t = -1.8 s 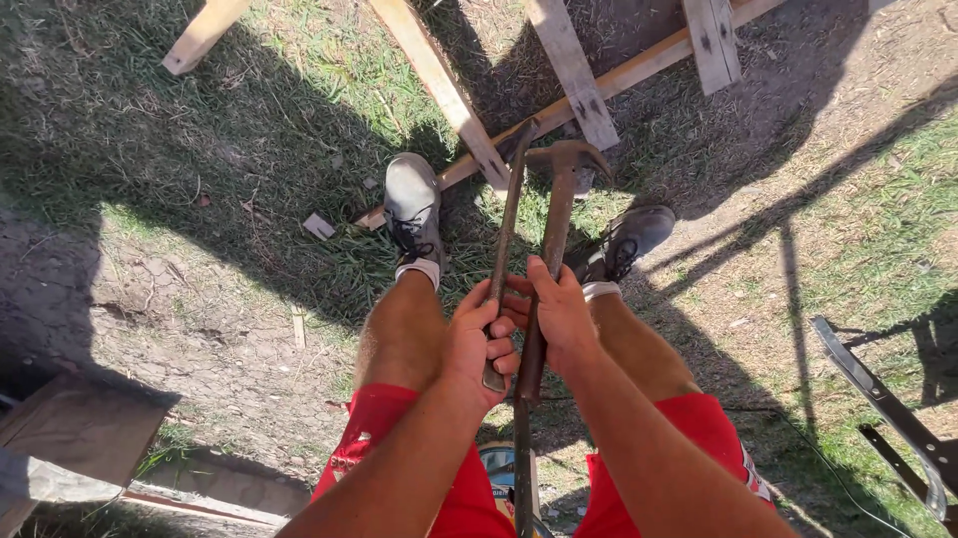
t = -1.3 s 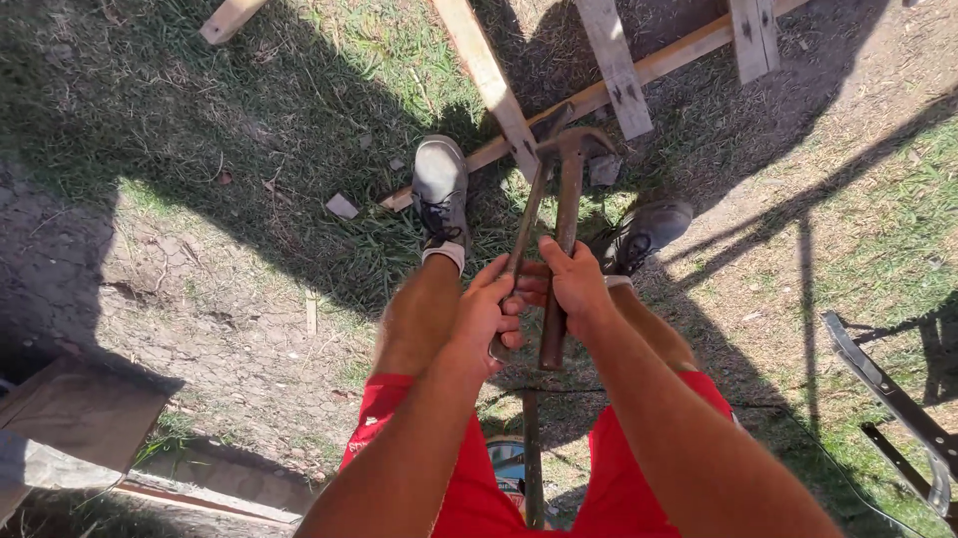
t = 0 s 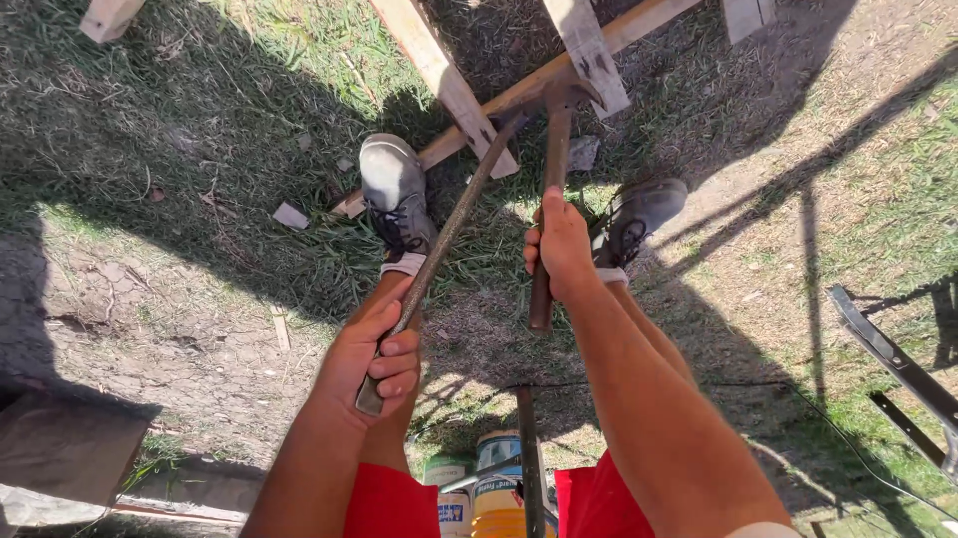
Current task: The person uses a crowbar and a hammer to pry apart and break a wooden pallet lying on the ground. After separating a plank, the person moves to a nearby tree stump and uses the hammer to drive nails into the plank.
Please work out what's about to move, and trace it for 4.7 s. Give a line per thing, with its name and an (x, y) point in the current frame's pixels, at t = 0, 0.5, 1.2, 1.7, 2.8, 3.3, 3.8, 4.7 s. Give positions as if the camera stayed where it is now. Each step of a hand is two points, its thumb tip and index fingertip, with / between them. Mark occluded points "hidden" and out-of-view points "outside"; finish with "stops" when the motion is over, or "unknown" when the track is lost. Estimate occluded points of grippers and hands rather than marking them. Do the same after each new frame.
metal crowbar: (442, 247) (439, 243) (447, 296) (422, 205) (458, 209) (446, 172) (371, 115) outside
claw hammer: (554, 187) (481, 243) (474, 215) (389, 218) (766, 297) (738, 320) (771, 362) (541, 189)
left hand: (400, 305)/(413, 279) (394, 298)/(397, 301) (434, 312)/(435, 307) (351, 308)/(346, 325) (435, 305)/(430, 278) (440, 239)/(432, 245) (281, 182)/(250, 188) outside
right hand: (560, 187)/(542, 215) (459, 232)/(460, 247) (453, 209)/(462, 225) (361, 224)/(379, 232) (729, 324)/(747, 339) (710, 349)/(723, 361) (755, 367)/(753, 395) (537, 202)/(534, 239)

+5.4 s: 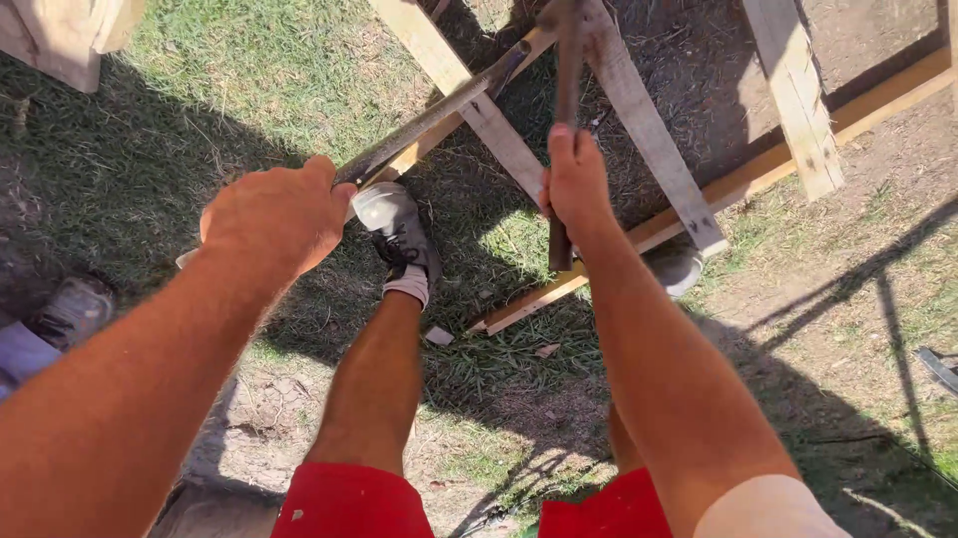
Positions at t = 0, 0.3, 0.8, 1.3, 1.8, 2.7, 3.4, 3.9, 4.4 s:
metal crowbar: (386, 149) (379, 143) (377, 158) (417, 153) (424, 174) (379, 185) (368, 123) (303, 141) (267, 222)
claw hammer: (564, 120) (643, 71) (612, 204) (622, 311) (645, 328) (644, 318) (698, 333) (716, 365) (641, 346)
wooden pallet: (614, 60) (614, 60) (606, 49) (611, 52) (573, 4) stops
left hand: (344, 181)/(313, 189) (345, 186)/(317, 197) (345, 230)/(348, 175) (372, 174)/(395, 154) (398, 207)/(409, 203) (320, 243)/(302, 258) (385, 171)/(395, 196) (252, 237)/(239, 249) (276, 344)/(257, 361)
right hand: (575, 120)/(567, 137) (665, 60)/(617, 92) (627, 209)/(600, 246) (627, 310)/(612, 343) (645, 321)/(636, 356) (649, 321)/(642, 355) (699, 340)/(689, 376) (711, 379)/(688, 415) (640, 352)/(640, 390)

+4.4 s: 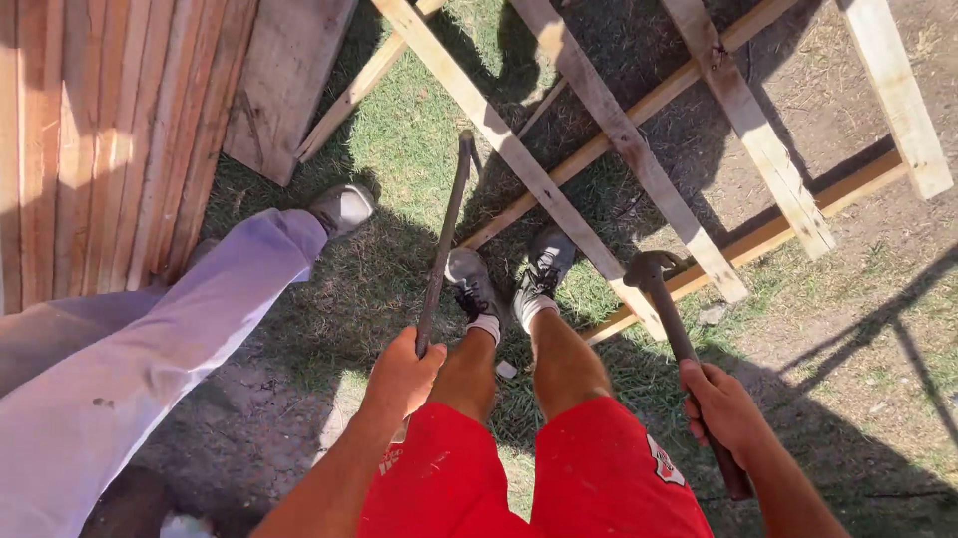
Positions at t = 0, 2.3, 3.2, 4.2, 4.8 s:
metal crowbar: (439, 269) (267, 517) (139, 404) (311, 30) (311, 17)
claw hammer: (686, 359) outside (735, 461) (478, 302) (532, 8)
left hand: (440, 346)/(425, 358) outside (89, 517)/(90, 534) (275, 51)/(249, 76) (276, 39)/(250, 65)
right hand: (684, 363)/(687, 392) outside (722, 459)/(730, 500) (470, 312)/(467, 338) (537, 3)/(512, 37)

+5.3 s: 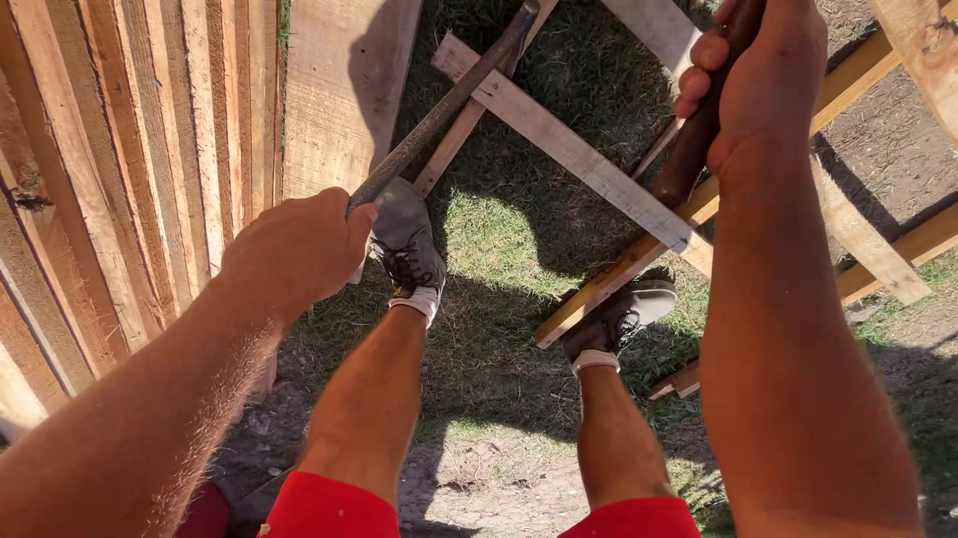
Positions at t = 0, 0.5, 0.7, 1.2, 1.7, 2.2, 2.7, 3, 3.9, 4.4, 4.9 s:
metal crowbar: (404, 152) (409, 151) (401, 151) (403, 148) (415, 144) (454, 115) (449, 175) (421, 179) (416, 193) (403, 160) (441, 148)
claw hammer: (729, 52) (700, 51) (623, 86) (614, 97) (644, 188) (640, 198) (627, 201) (629, 221) (621, 228) (654, 225) (664, 238)
wooden pallet: (820, 172) (820, 172) (820, 172) (820, 172) (820, 172) (767, 140) (762, 143) (762, 143) (762, 143) (762, 143) (772, 138)
left hand: (376, 207)/(339, 234) (376, 204)/(341, 226) (374, 203)/(338, 228) (379, 208)/(342, 226) (269, 190)/(309, 140) (254, 165)/(333, 184) (424, 233)/(440, 203) (404, 239)/(406, 234) (391, 279)/(366, 280) (375, 244)/(356, 236) (306, 198)/(317, 159)
right hand: outside/(705, 40) (704, 13)/(659, 62) (646, 66)/(611, 123) (620, 104)/(598, 155) (650, 192)/(640, 231) (640, 196)/(639, 236) (631, 204)/(629, 244) (635, 215)/(620, 254) (626, 228)/(606, 262) (655, 225)/(648, 262) (669, 235)/(660, 270)

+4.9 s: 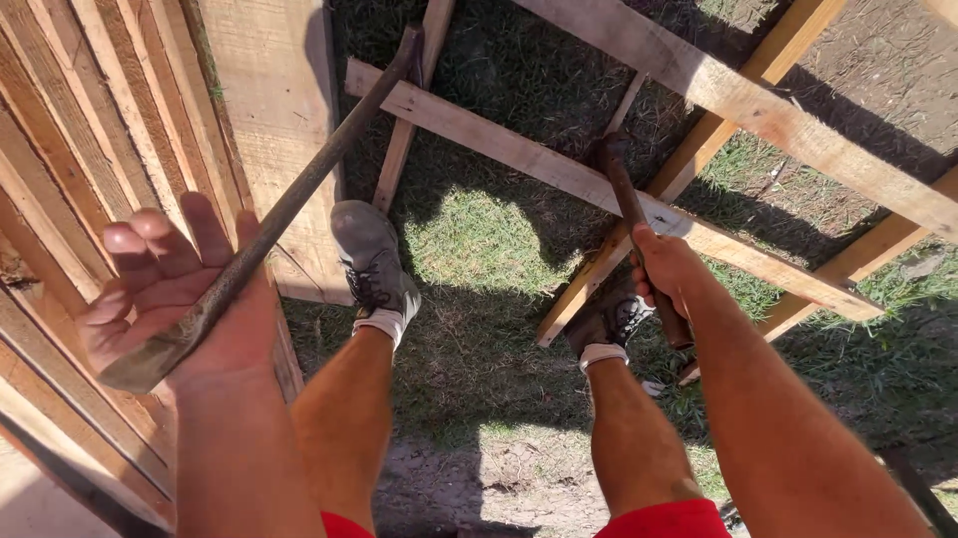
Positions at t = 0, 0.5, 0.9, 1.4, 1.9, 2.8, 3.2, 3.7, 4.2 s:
metal crowbar: (296, 194) (363, 19) (339, 167) (429, 204) (552, 295) (641, 331) (662, 334) (706, 343) (716, 336)
claw hammer: (636, 224) (638, 222) (623, 243) (666, 228) (719, 322) (932, 295) (801, 258) (652, 369) (646, 340)
wooden pallet: (733, 97) (729, 97) (758, 113) (735, 124) (735, 124) (735, 124) (735, 124) (735, 124) (719, 145)
left hand: (140, 274)/(158, 233) outside (209, 236)/(235, 192) (420, 258)/(390, 265) (503, 363)/(480, 412) (623, 381)/(613, 429) (643, 386)/(645, 426) (686, 395)/(685, 361) (697, 393)/(691, 363)
right hand: (641, 220)/(637, 260) (640, 223)/(638, 257) (622, 253)/(610, 279) (670, 244)/(655, 258) (722, 339)/(696, 353) (946, 308)/(883, 309) (803, 263)/(763, 293) (658, 376)/(638, 404) (659, 352)/(643, 377)

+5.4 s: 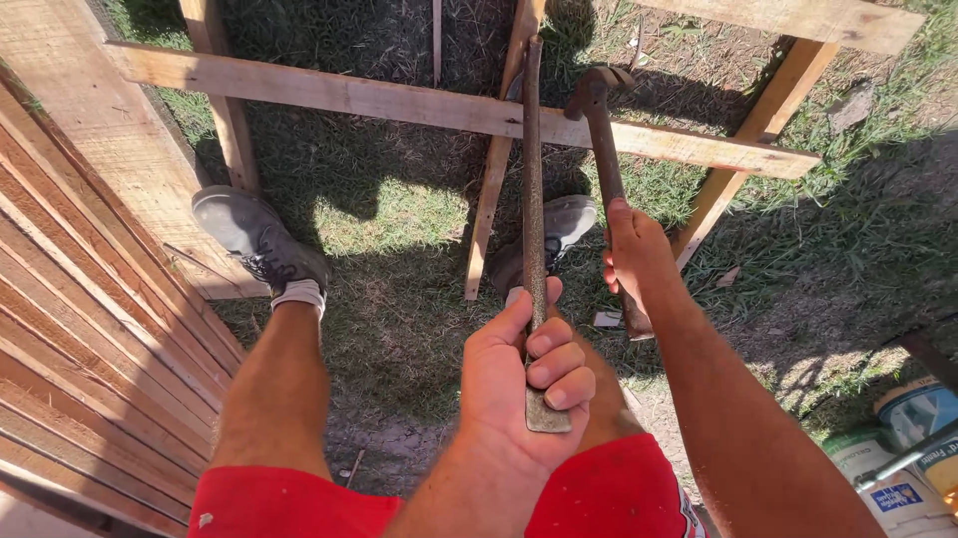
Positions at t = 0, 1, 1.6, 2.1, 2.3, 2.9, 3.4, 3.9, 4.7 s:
metal crowbar: (534, 224) (510, 251) (500, 246) (500, 236) (503, 242) (459, 254) (488, 258) (486, 265) (471, 247)
claw hammer: (612, 191) (757, 323) (736, 320) (733, 274) (732, 284) (749, 299) (784, 304) (756, 297) (785, 295)
wooden pallet: (531, 12) (534, 111) stops
left hand: (528, 289)/(550, 284) (486, 306)/(500, 346) (485, 351)/(469, 338) (481, 338)/(468, 321) (485, 352)/(475, 326) (452, 370)/(434, 304) (473, 372)/(457, 307) (476, 366)/(460, 296) (452, 366)/(429, 305)
right hand: (617, 195)/(612, 233) (760, 316)/(748, 352) (739, 323)/(724, 359) (741, 276)/(738, 312) (736, 287)/(735, 322) (756, 301)/(749, 341) (788, 305)/(782, 341) (767, 298)/(758, 334) (789, 299)/(784, 333)

